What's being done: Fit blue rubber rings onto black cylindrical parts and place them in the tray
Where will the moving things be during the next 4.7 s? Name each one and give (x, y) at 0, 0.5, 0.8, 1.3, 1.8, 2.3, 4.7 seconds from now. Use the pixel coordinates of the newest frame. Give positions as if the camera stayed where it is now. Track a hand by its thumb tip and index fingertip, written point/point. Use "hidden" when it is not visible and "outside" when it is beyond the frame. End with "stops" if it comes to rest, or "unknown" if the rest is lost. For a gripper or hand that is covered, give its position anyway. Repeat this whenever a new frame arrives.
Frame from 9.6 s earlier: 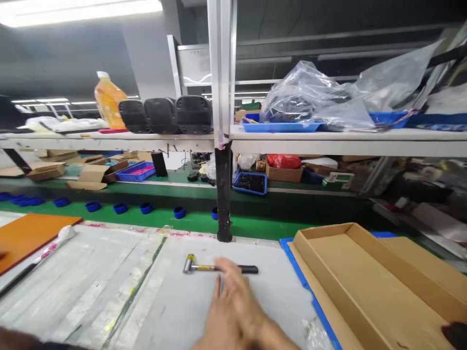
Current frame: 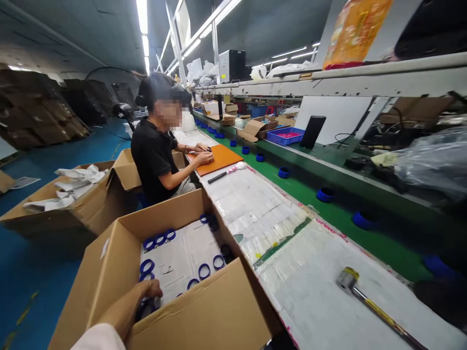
blue rubber ring: hidden (187, 249) (280, 279) outside outside outside hidden

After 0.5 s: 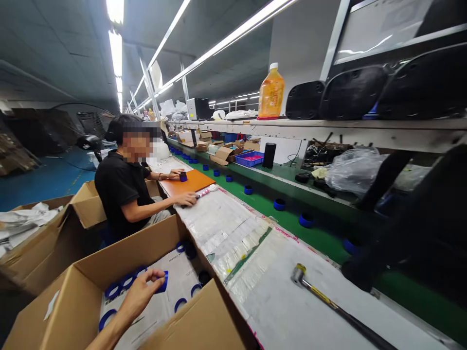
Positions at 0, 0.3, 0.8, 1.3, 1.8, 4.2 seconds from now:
blue rubber ring: (160, 281) (238, 283) outside outside outside hidden
left hand: (166, 276)/(163, 278) (231, 271)/(229, 263) (365, 346)/(342, 323) outside outside outside

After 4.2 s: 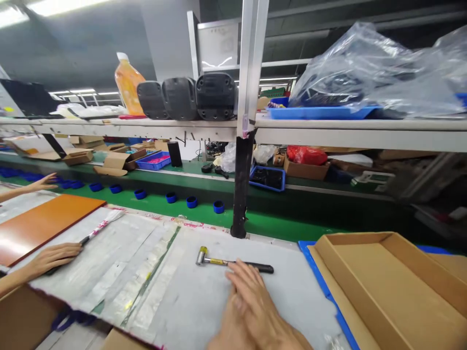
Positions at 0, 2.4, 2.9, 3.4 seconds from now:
black cylindrical part: hidden hidden outside (336, 328)
right hand: (236, 299)/(228, 274) outside outside (340, 344)/(346, 310)

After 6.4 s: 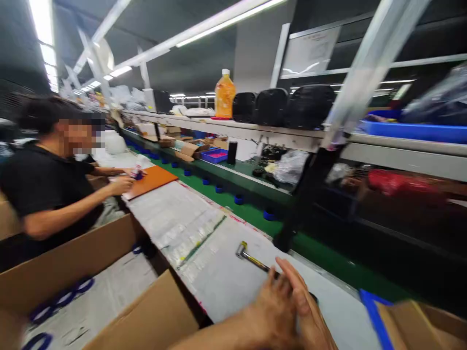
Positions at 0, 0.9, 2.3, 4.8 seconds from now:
left hand: (315, 339)/(309, 286) (235, 250)/(236, 241) unknown
right hand: (295, 289)/(282, 262) (258, 279)/(265, 254) outside (258, 320)/(265, 287)

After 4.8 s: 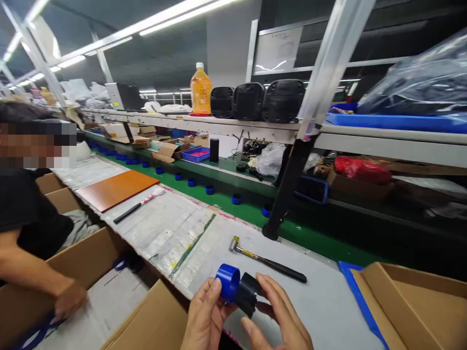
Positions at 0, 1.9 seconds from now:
right hand: (255, 312)/(258, 279) (266, 272)/(257, 253)

